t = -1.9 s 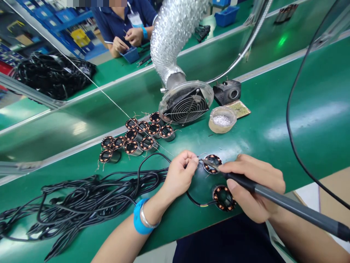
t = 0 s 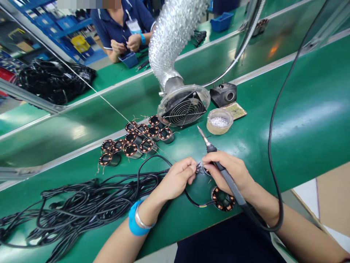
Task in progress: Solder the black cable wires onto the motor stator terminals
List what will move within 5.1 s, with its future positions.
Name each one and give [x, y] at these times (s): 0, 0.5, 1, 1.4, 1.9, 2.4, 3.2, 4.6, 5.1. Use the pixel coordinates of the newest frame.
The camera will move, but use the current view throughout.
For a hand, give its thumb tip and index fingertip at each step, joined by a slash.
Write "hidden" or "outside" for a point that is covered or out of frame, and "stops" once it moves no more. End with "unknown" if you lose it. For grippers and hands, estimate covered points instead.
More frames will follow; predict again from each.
soldering iron: [229, 179] [227, 179] [226, 184] [233, 184] [235, 184] [240, 182] [280, 189] [282, 192] [281, 189]
left hand: [198, 164]/[194, 175] [199, 169]/[197, 181] [199, 171]/[200, 178] [201, 167]/[199, 180] [201, 165]/[195, 176] [200, 164]/[196, 175] [200, 164]/[196, 176] [200, 163]/[200, 173] [201, 163]/[199, 174]
right hand: [210, 164]/[203, 163] [209, 169]/[200, 165] [206, 167]/[197, 169] [210, 171]/[204, 170] [212, 176]/[209, 172] [217, 168]/[212, 162] [242, 178]/[234, 174] [240, 177]/[229, 166] [240, 177]/[231, 172]

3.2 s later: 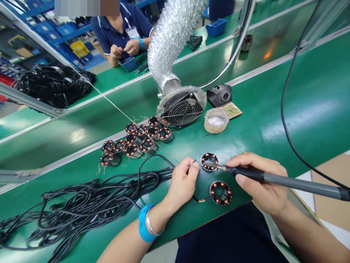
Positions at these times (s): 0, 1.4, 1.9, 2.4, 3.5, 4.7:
soldering iron: [271, 179] [272, 181] [271, 178] [268, 195] [243, 168] [225, 169]
left hand: [198, 161]/[194, 173] [198, 160]/[198, 170] [199, 160]/[197, 171] [200, 160]/[198, 171] [200, 160]/[199, 171] [197, 160]/[197, 164]
right hand: [237, 171]/[230, 167] [234, 170]/[224, 159] [235, 171]/[227, 165] [236, 179]/[223, 176] [220, 152]/[215, 151] [206, 160]/[201, 158]

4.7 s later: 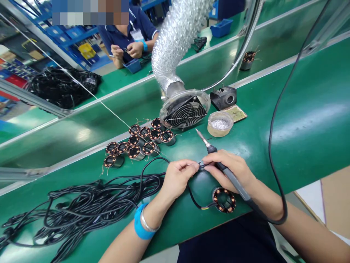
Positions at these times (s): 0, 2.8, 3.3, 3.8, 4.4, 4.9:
soldering iron: [230, 175] hidden hidden [116, 94] [128, 85] [228, 173]
copper-wound motor stator: [207, 165] hidden hidden [113, 103] [125, 100] [100, 113]
copper-wound motor stator: [224, 200] hidden hidden [112, 108] [123, 106] [93, 120]
black power cable: [142, 187] [97, 244] outside outside [58, 128] [58, 128]
copper-wound motor stator: [110, 161] [110, 161] [110, 161] [110, 161] [110, 164] [97, 174]
copper-wound motor stator: [112, 148] [112, 148] [112, 148] [112, 148] [112, 151] [92, 160]
left hand: [200, 164]/[200, 169] [124, 237]/[121, 220] outside unknown

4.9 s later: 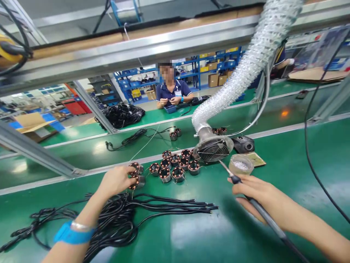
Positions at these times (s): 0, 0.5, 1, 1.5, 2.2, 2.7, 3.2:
soldering iron: [256, 205] [284, 214] [257, 218] [254, 229] [259, 230] stops
copper-wound motor stator: [137, 182] [228, 207] [230, 206] [234, 219] [239, 218] stops
copper-wound motor stator: [136, 169] [228, 187] stops
left hand: [137, 176]/[138, 175] [225, 198]/[225, 196] [220, 211]/[217, 213] [219, 213]/[213, 218] [232, 208]/[227, 216] [233, 206]/[228, 214] [228, 223]/[220, 229]
right hand: [239, 193]/[234, 195] [259, 196]/[261, 192] [241, 215]/[239, 199] [237, 229]/[233, 211] [242, 228]/[239, 212] stops

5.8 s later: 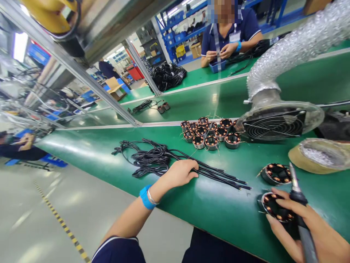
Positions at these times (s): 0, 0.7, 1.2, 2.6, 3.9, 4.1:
soldering iron: [304, 226] [318, 243] [347, 256] [302, 236] [318, 235] [309, 231]
copper-wound motor stator: [276, 207] [285, 209] [281, 206] hidden [283, 203] [280, 203]
black power cable: [152, 170] [154, 177] [163, 190] [187, 183] [212, 181] [216, 181]
left hand: [196, 174]/[197, 171] [214, 205]/[210, 198] [256, 213]/[245, 209] [267, 200]/[263, 205] [273, 195]/[256, 198] [274, 194]/[258, 197]
right hand: [270, 215]/[275, 201] [280, 216]/[286, 201] [293, 216]/[303, 207] [273, 198]/[266, 195] [285, 200]/[276, 193] [283, 198]/[275, 192]

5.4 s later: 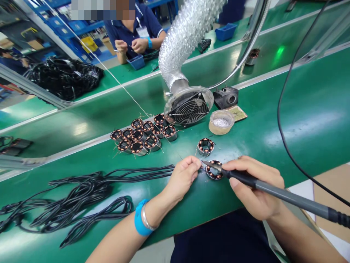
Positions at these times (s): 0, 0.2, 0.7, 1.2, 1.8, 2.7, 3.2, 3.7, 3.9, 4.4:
soldering iron: [271, 190] [268, 201] [271, 203] [269, 201] [233, 181] [231, 183] [282, 190] [279, 189] [278, 195] [287, 203]
left hand: [204, 159]/[199, 168] [205, 159]/[199, 168] [204, 160]/[200, 168] [205, 162]/[201, 170] [205, 169]/[203, 177] [202, 165]/[200, 172] [204, 166]/[201, 176] stops
right hand: [233, 176]/[225, 171] [231, 183]/[221, 176] [239, 185]/[226, 178] [238, 184]/[227, 177] [210, 167]/[205, 166] [212, 165]/[209, 161] [246, 181]/[237, 172] [242, 180]/[234, 173] [240, 183]/[231, 177] [246, 187]/[237, 179]

